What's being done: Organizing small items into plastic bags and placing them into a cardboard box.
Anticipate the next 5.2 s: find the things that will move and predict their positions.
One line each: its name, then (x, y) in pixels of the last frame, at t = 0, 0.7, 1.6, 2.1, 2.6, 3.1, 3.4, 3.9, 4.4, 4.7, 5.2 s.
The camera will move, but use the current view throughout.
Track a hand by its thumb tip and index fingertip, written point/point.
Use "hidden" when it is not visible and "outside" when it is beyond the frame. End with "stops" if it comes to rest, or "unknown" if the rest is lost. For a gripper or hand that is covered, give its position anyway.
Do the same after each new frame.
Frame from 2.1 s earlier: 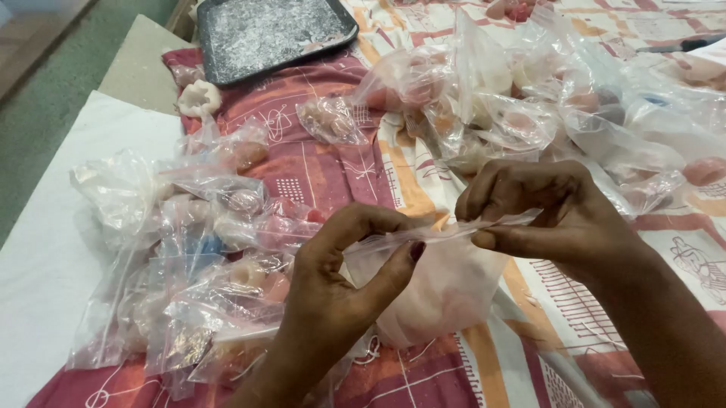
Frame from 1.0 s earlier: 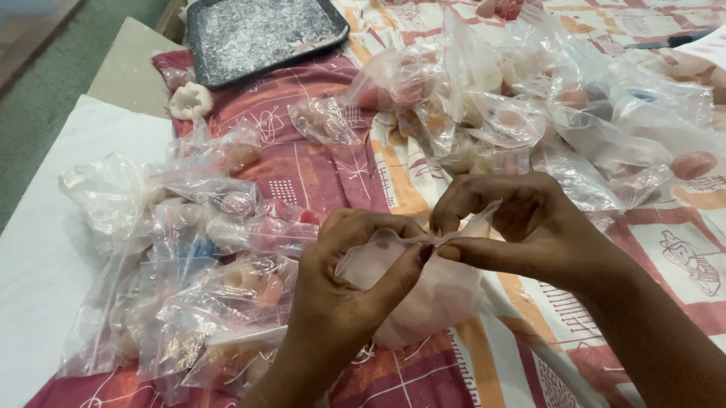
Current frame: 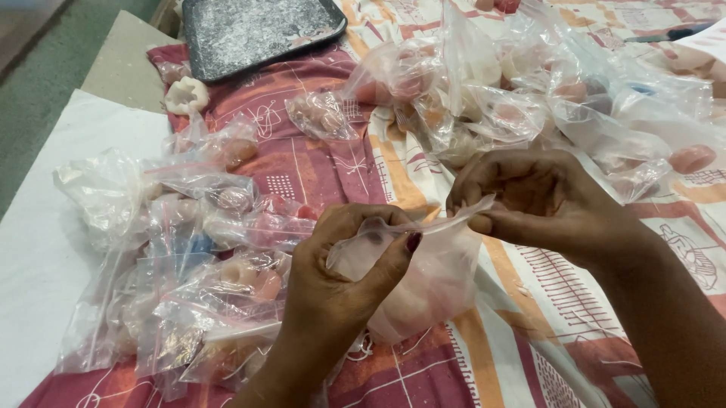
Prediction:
clear zip bag of pink and white pieces: (417, 279) (419, 280) (419, 279) (420, 282) (418, 281) (421, 282) (419, 279) (423, 277) (421, 277) (426, 269) (441, 229)
left hand: (410, 247)/(405, 225) (414, 250)/(406, 228) (409, 245)/(404, 225) (411, 250)/(403, 227) (409, 250)/(401, 225) (413, 253)/(408, 227) (391, 238)/(391, 224) (399, 240)/(384, 225) (393, 247)/(387, 237) (378, 234)/(376, 227) (379, 248)/(407, 238)
right hand: (475, 227)/(468, 214) (486, 225)/(485, 214) (471, 234)/(466, 222) (463, 243)/(457, 230) (455, 245)/(450, 227) (453, 246)/(447, 228) (451, 244)/(446, 217) (456, 234)/(460, 220) (463, 234)/(478, 232) (469, 232)/(458, 213) (488, 173)/(474, 152)

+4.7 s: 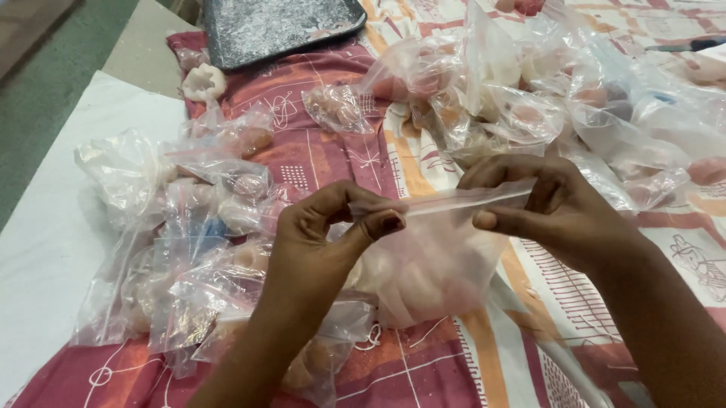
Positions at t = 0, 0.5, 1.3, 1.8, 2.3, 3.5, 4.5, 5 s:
clear zip bag of pink and white pieces: (437, 258) (453, 219) (416, 204) (415, 209) (416, 224) (411, 249) (487, 336) outside
left hand: (391, 222)/(390, 215) (393, 235)/(420, 225) (387, 219)/(376, 140) (390, 221)/(375, 156) (380, 207)/(372, 189) (360, 213)/(363, 210) outside/(459, 319) outside
right hand: (481, 223)/(471, 205) (503, 166)/(489, 145) (471, 203)/(453, 171) (464, 205)/(449, 166) (464, 205)/(458, 190) (433, 287)/(415, 215) (466, 214)/(462, 215) unknown

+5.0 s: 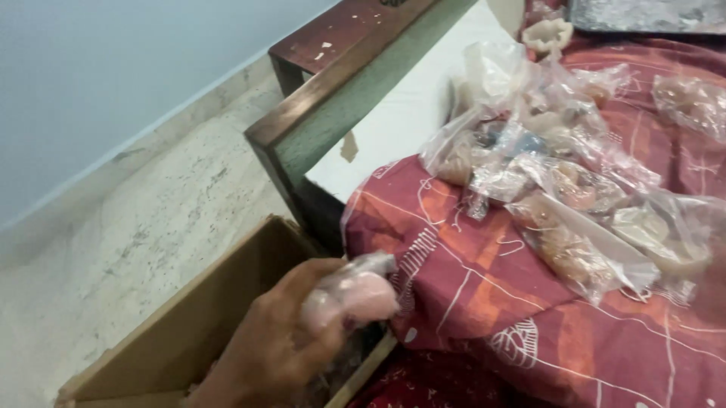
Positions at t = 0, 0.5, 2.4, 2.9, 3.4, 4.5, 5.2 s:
clear zip bag of pink and white pieces: (352, 297) (258, 309) hidden hidden hidden hidden hidden
white-strip bag of orange pieces: (576, 249) (576, 249) (576, 249) (576, 249) (576, 249) outside outside
left hand: (348, 333)/(357, 278) (240, 303)/(260, 282) unknown

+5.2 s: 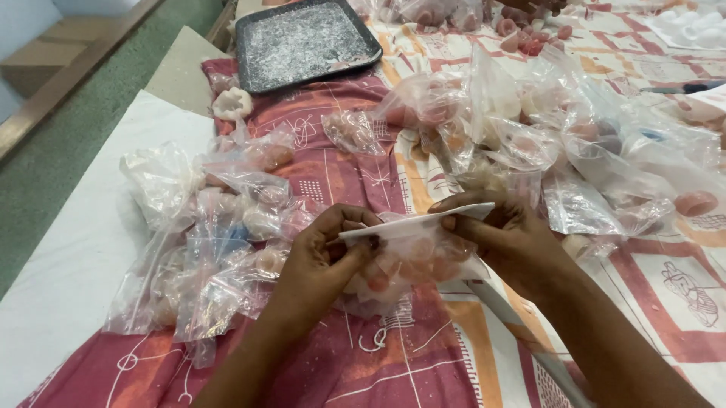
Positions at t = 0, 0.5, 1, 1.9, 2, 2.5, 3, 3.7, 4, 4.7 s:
white-strip bag of orange pieces: (415, 249) (402, 247) (397, 242) (390, 245) (391, 245) (390, 243) (385, 253) (359, 281) outside outside
left hand: (371, 251)/(374, 225) (356, 236)/(374, 226) (348, 221)/(369, 224) (363, 234)/(357, 223) (364, 235)/(358, 224) (362, 238)/(361, 225) (343, 241)/(358, 240) (335, 328)/(329, 270) outside outside
right hand: (451, 225)/(439, 216) (446, 229)/(435, 234) (441, 231)/(423, 230) (424, 236)/(411, 221) (421, 240)/(410, 222) (430, 234)/(416, 217) (425, 249)/(406, 230) (401, 278)/(377, 244) outside outside

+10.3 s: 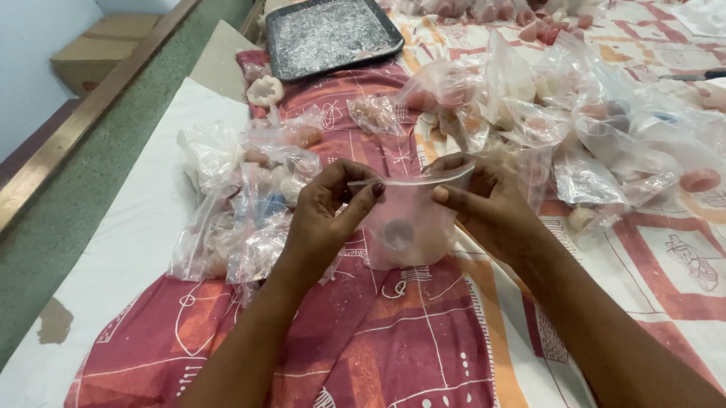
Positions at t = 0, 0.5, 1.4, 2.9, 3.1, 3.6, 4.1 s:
clear zip bag of round cream pieces: (413, 219) (409, 223) (409, 229) (408, 235) stops
left hand: (376, 194)/(376, 185) (387, 199)/(384, 186) stops
right hand: (443, 191)/(438, 173) (425, 197)/(424, 186) (421, 196)/(422, 185) (413, 203)/(418, 198) stops

